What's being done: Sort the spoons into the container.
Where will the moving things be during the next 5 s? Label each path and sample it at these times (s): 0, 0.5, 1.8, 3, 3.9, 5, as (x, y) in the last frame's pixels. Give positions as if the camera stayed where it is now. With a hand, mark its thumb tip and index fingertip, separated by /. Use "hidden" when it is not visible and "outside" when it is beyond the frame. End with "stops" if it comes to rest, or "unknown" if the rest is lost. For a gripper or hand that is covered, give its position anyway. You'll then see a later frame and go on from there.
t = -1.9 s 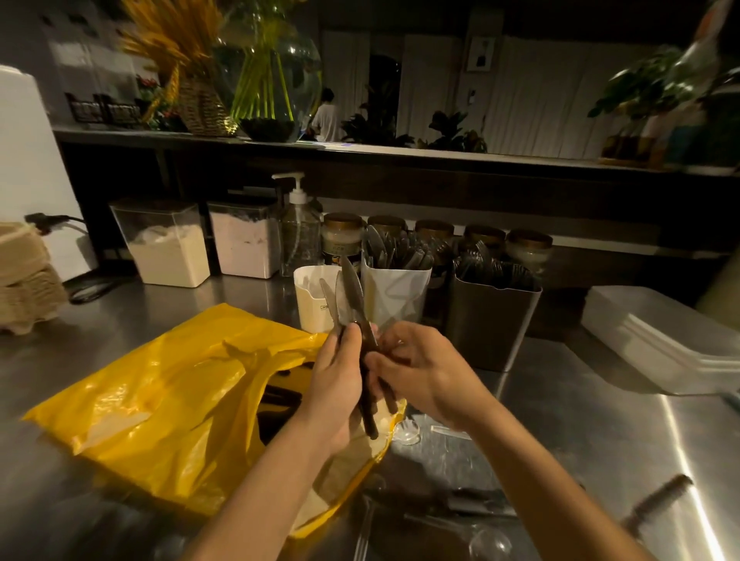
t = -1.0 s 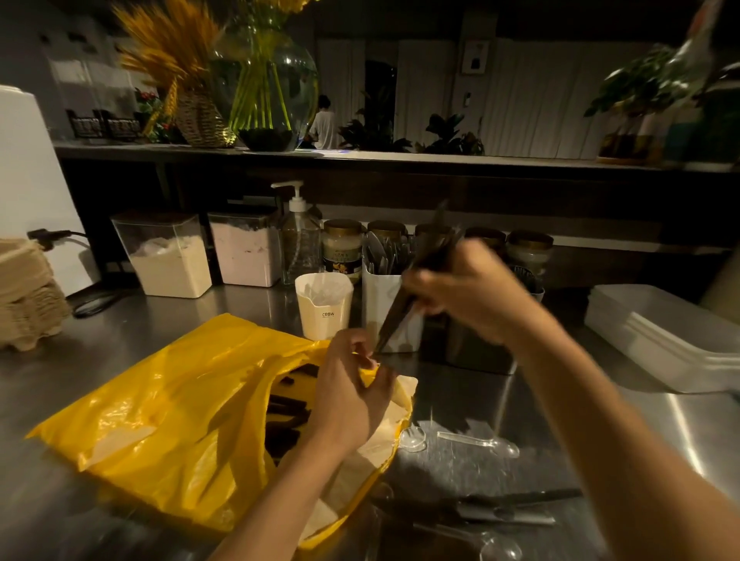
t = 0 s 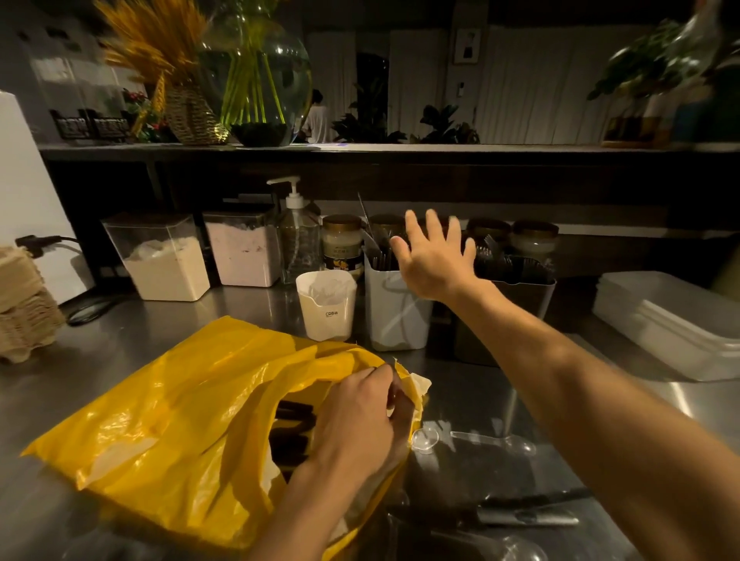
black plastic knife: (526, 516) hidden (496, 379) (398, 324) (456, 350) hidden
black plastic fork: (543, 499) hidden hidden (405, 394) (422, 378) (375, 378)
black plastic utensil: (705, 509) (705, 509) (705, 509) (595, 451) hidden hidden
left hand: (404, 385)/(400, 385) (462, 432)/(446, 434) (448, 380)/(410, 344) (404, 358)/(417, 338) (430, 371)/(456, 384) (370, 336)/(396, 341)
right hand: (398, 239)/(408, 217) outside/(438, 494) (528, 407)/(521, 418) (604, 454)/(579, 443) (437, 361)/(433, 365) (421, 235)/(442, 209)

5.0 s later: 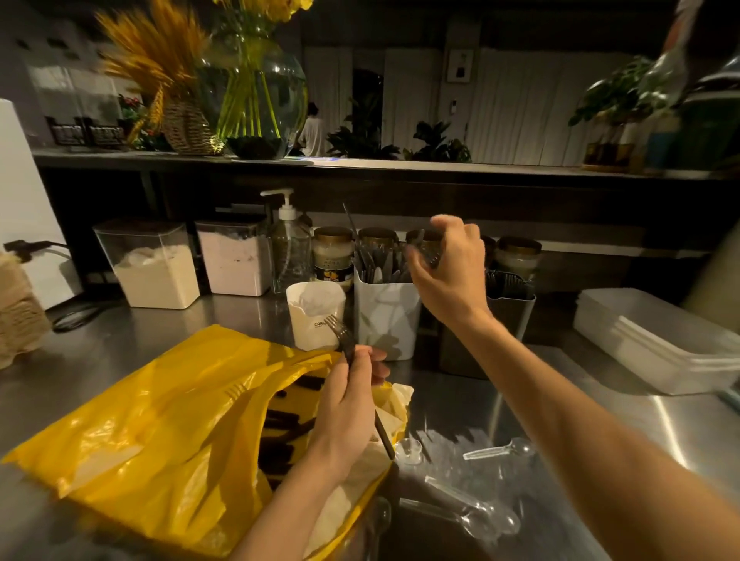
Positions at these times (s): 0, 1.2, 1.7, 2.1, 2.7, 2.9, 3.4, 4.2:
yellow plastic bag: (202, 434) (202, 434) (203, 434) (197, 421) (240, 420) (239, 419) (239, 400) (244, 370)
black plastic fork: (361, 387) (477, 266) hidden hidden hidden hidden hidden hidden
bundle of black plastic cutlery: (280, 440) (280, 440) (280, 440) (259, 464) (317, 465) (316, 471) (325, 469) (356, 472)
left hand: (356, 347)/(381, 352) (369, 356)/(383, 378) (345, 319)/(359, 346) (273, 359)/(284, 363) (178, 384)/(142, 380) (147, 394)/(119, 407) (130, 298)/(130, 313) (144, 239)/(160, 246)
right hand: (408, 250)/(428, 225) (495, 267)/(499, 241) (325, 457)/(320, 432) (242, 488)/(261, 419) (332, 460)/(331, 438) (325, 466)/(327, 442) (324, 468)/(327, 447) (344, 484)/(329, 435)

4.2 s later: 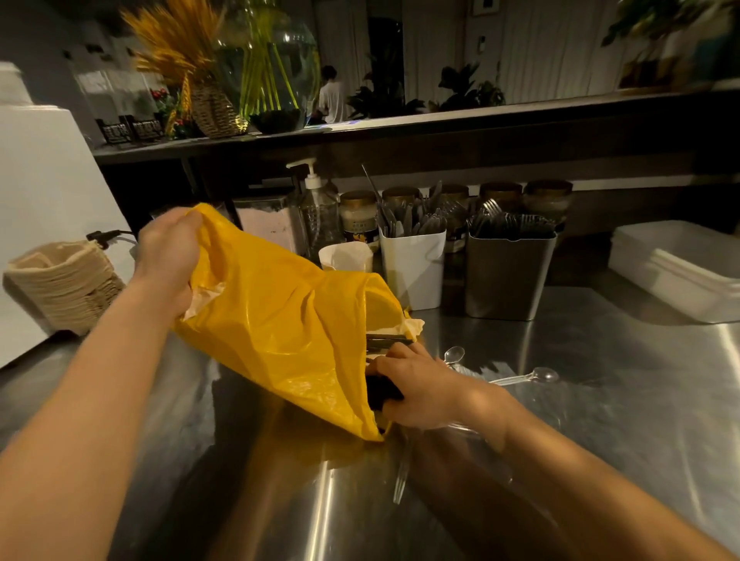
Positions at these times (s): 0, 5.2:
yellow plastic bag: (289, 324) (84, 354)
bundle of black plastic cutlery: (384, 387) (339, 381)
left hand: (194, 213)/(208, 218) (20, 333)/(28, 313)
right hand: (380, 407)/(365, 370) (354, 418)/(344, 364)

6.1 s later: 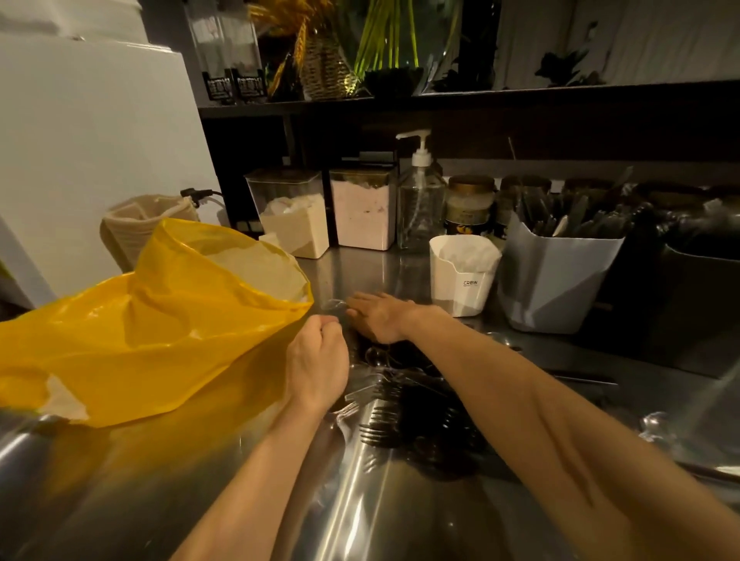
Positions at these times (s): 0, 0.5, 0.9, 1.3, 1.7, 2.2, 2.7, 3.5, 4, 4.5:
small bunch of clear plastic spoons: hidden (400, 329) (458, 364) (473, 310) (426, 312) (401, 299) (397, 304) (366, 304) (416, 308) (437, 309)
left hand: (325, 323)/(337, 314) (366, 321)/(376, 319) (421, 319)/(434, 324) (471, 316)/(489, 303) (419, 310)/(443, 315) (414, 299)/(426, 302) (394, 312)/(401, 322) (396, 322)/(382, 327) (414, 303)/(411, 311) (461, 306)/(466, 310)
right hand: (349, 314)/(343, 303) (456, 338)/(424, 327) (527, 372)/(491, 359) (483, 303)/(476, 293) (494, 384)/(460, 367) (482, 346)/(469, 343) (494, 368)/(481, 375) (522, 364)/(520, 369) (444, 330)/(441, 341) (446, 348)/(427, 342)

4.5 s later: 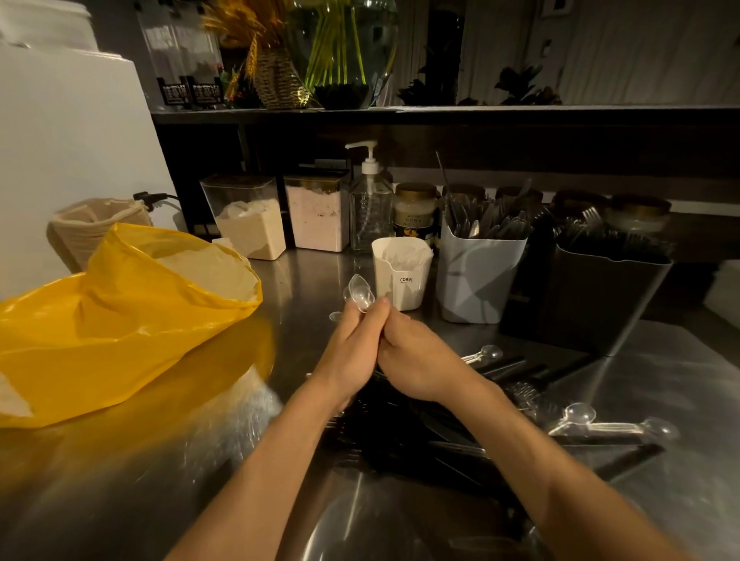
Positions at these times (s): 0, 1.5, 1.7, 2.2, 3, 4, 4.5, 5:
small bunch of clear plastic spoons: (365, 302) (403, 241) (399, 253) hidden hidden hidden hidden hidden
bunch of clear plastic spoons: hidden hidden hidden (331, 355) (338, 353) (356, 320) (327, 286) (337, 287)
clear plastic spoon: hidden hidden (349, 322) (345, 321) (368, 298) (375, 305) (378, 277) (359, 288)
left hand: (385, 299)/(393, 303) (317, 309)/(318, 305) (305, 313)/(306, 308) (326, 366)/(331, 328) (316, 372)/(335, 367) (342, 317)/(366, 317) (314, 301)/(330, 298) (343, 299)/(362, 300)
right hand: (371, 335)/(357, 331) (419, 225)/(418, 226) (404, 256)/(410, 250) (359, 311)/(367, 311) (387, 309)/(390, 314) (380, 319)/(379, 329) (408, 282)/(410, 292) (386, 291)/(383, 297)

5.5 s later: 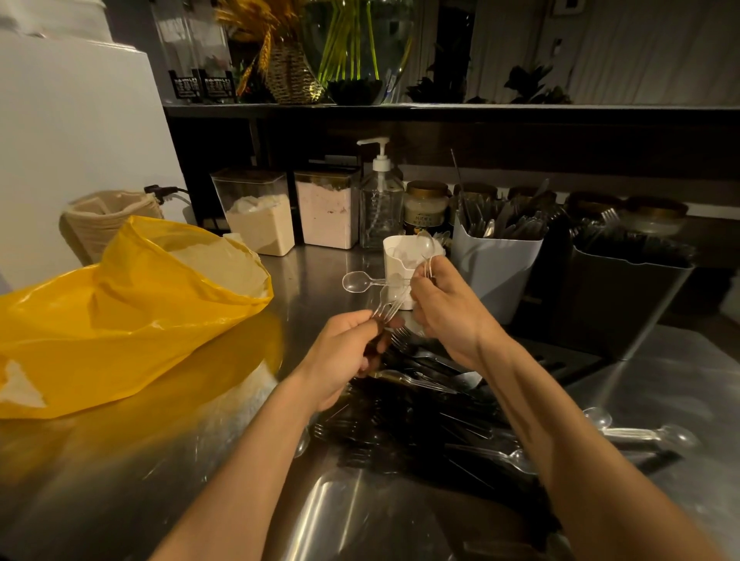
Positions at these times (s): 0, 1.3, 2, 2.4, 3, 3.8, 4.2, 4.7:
bunch of clear plastic spoons: (379, 318) (339, 286) (331, 303) (316, 354) (283, 279) (361, 304) (350, 297) (367, 296)
clear plastic spoon: (379, 282) (360, 297) hidden hidden hidden hidden hidden hidden
clear plastic spoon: (304, 437) (304, 437) (304, 437) (304, 437) (326, 315) hidden hidden hidden
left hand: (381, 323)/(405, 332) (351, 282)/(368, 297) (336, 303)/(334, 331) (342, 386)/(300, 386) (304, 296)/(308, 312) (369, 305)/(368, 333) (356, 304)/(363, 328) (380, 302)/(393, 312)
right hand: (412, 274)/(412, 283) (354, 303)/(355, 323) (420, 383)/(407, 370) (421, 371)/(406, 367) (372, 353)/(344, 320) (414, 368)/(388, 354) (402, 344)/(392, 348) (451, 309)/(448, 313)

